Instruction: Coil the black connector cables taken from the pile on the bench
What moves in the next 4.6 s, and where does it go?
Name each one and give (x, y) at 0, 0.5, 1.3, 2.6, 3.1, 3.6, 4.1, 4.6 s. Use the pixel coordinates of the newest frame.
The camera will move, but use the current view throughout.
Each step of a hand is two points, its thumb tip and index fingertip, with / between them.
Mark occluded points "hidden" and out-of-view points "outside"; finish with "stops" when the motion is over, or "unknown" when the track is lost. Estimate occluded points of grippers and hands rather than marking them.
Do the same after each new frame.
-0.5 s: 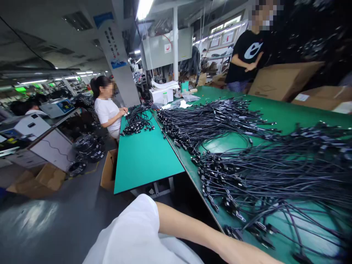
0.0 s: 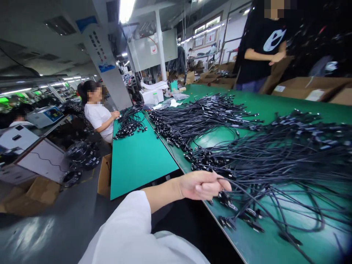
black connector cable: (242, 191) outside (337, 252) outside outside outside outside (306, 240)
left hand: (223, 176)/(228, 190) (230, 168)/(241, 173) (247, 179)/(272, 191) (293, 233)/(292, 244) outside outside outside (321, 240)/(327, 261)

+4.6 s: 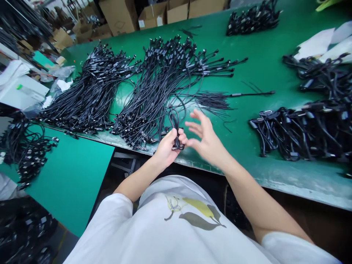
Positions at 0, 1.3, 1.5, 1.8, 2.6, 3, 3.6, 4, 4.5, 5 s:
black connector cable: (176, 132) (195, 136) (194, 137) (200, 144) (193, 148) (204, 141) (203, 149) (191, 117) (187, 140) (188, 143)
left hand: (179, 126)/(184, 134) (193, 145)/(196, 151) (198, 148)/(196, 148) (201, 161)/(205, 158) (197, 150)/(206, 151) (165, 139)/(169, 148) (194, 158)/(197, 171) (137, 121)/(150, 117) (182, 144)/(182, 155) (186, 145)/(190, 149)
right hand: (183, 139)/(187, 113) (194, 131)/(191, 130) (192, 142)/(195, 139) (216, 134)/(207, 137) (198, 142)/(194, 142) (232, 145)/(232, 148) (209, 149)/(212, 147) (230, 138)/(220, 130) (192, 142)/(195, 127) (197, 129)/(187, 132)

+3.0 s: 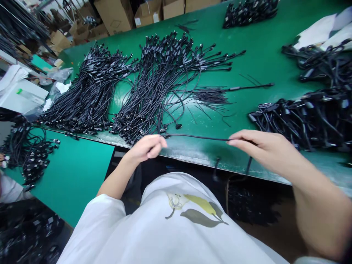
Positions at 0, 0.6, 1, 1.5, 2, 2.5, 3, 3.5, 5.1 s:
black connector cable: (201, 137) (201, 145) (187, 114) (184, 136) (186, 140) (190, 149) (178, 141) (199, 141) (169, 132)
thin black twist tie: (224, 119) (224, 119) (224, 119) (224, 119) (224, 119) (224, 119) (228, 122) (202, 145) hidden
left hand: (162, 137)/(167, 146) (191, 154)/(195, 167) (134, 121)/(147, 116) (179, 141)/(180, 151) (183, 141)/(188, 146) (190, 144)/(194, 159) (180, 142)/(179, 151) (196, 143)/(205, 142) (164, 124)/(174, 132)
right hand: (229, 139)/(230, 143) (206, 144)/(209, 143) (227, 132)/(217, 125) (188, 138)/(192, 123) (193, 125)/(184, 129) (201, 114)/(187, 122) (221, 126)/(224, 126) (204, 144)/(202, 143) unknown

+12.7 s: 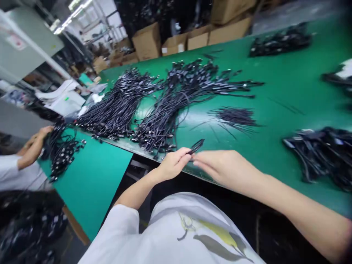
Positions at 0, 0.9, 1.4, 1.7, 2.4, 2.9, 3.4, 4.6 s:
black connector cable: (194, 149) (206, 157) (215, 162) (218, 161) (195, 140) (204, 163) (206, 170) (199, 144)
left hand: (189, 153)/(192, 155) (204, 162)/(201, 172) (216, 156)/(220, 170) (220, 157)/(217, 168) (194, 140)/(201, 144) (208, 158)/(204, 168) (208, 170)/(203, 174) (200, 150)/(200, 155)
right hand: (196, 165)/(199, 171) (205, 143)/(208, 150) (219, 128)/(213, 133) (222, 126)/(213, 135) (201, 156)/(197, 154) (207, 162)/(206, 160) (212, 167)/(213, 172) (230, 117)/(230, 121)

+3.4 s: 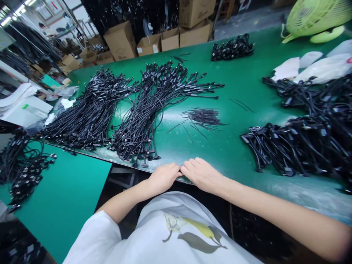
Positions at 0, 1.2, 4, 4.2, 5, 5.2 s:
black connector cable: (180, 172) (171, 150) (170, 150) (172, 154) (174, 161) (165, 151)
thin black twist tie: hidden (200, 117) hidden hidden (175, 160) hidden
left hand: (182, 172)/(178, 178) (171, 156)/(173, 159) (170, 152)/(179, 167) (169, 149)/(178, 158) (174, 158)/(178, 158) (170, 151)/(173, 153)
right hand: (185, 169)/(187, 174) (198, 119)/(198, 122) unknown

